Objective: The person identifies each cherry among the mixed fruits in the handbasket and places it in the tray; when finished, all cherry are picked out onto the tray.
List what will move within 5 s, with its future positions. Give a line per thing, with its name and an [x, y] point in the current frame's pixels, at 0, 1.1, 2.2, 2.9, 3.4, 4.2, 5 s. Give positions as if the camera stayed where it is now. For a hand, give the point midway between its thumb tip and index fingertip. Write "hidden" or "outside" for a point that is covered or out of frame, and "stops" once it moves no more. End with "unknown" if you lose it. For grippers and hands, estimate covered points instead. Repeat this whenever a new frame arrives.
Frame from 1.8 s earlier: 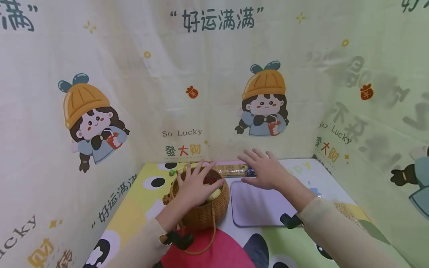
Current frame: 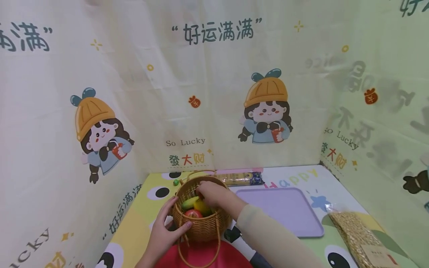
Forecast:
red cherry: hidden [203, 189] [240, 182] [247, 196] stops
right hand: [199, 202] [203, 192] [238, 184] [247, 200] [247, 202] [240, 186] [199, 194]

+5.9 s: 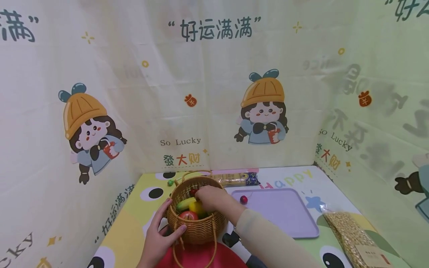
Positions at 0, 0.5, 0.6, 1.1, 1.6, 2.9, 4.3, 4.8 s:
red cherry: hidden hidden hidden hidden [196, 192] [255, 180] [264, 198] [264, 199]
right hand: [198, 207] [200, 209] [200, 208] [198, 205] [197, 197] [254, 184] [264, 200] [250, 189]

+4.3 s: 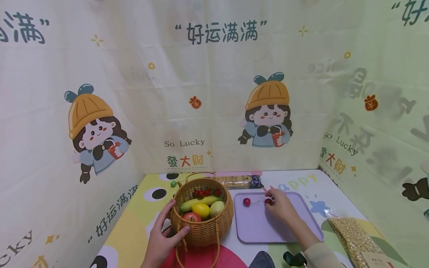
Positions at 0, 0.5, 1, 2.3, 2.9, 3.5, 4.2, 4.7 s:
red cherry: [217, 193] [217, 193] [217, 193] hidden hidden hidden [203, 192] [233, 179]
right hand: [267, 203] [253, 191] [226, 185] [207, 203] [208, 205] [202, 202] [202, 200] [230, 183]

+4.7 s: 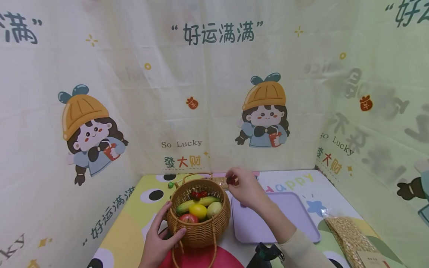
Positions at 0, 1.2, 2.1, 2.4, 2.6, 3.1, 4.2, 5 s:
red cherry: [231, 180] [283, 194] [284, 200] stops
right hand: [227, 184] [282, 197] [283, 204] [283, 202] [280, 198] [259, 192] [197, 199] [190, 207]

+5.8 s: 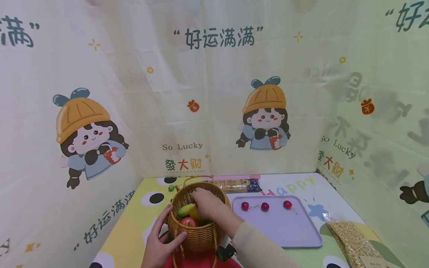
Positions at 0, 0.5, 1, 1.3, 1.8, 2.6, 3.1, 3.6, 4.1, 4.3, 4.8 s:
red cherry: hidden [195, 197] [202, 194] [214, 196] [238, 204] [247, 227] stops
right hand: [193, 211] [193, 204] [198, 199] [210, 201] [235, 209] [245, 234] [245, 235] [246, 227] [228, 202] [216, 197] [201, 204]

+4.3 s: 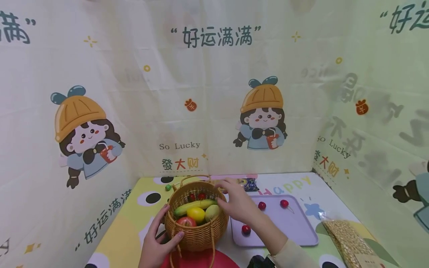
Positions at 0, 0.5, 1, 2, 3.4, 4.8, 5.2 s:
red cherry: [202, 197] hidden hidden hidden [234, 201] [269, 226] [269, 228]
right hand: [214, 198] [199, 204] [198, 208] [197, 205] [231, 207] [267, 233] [268, 234]

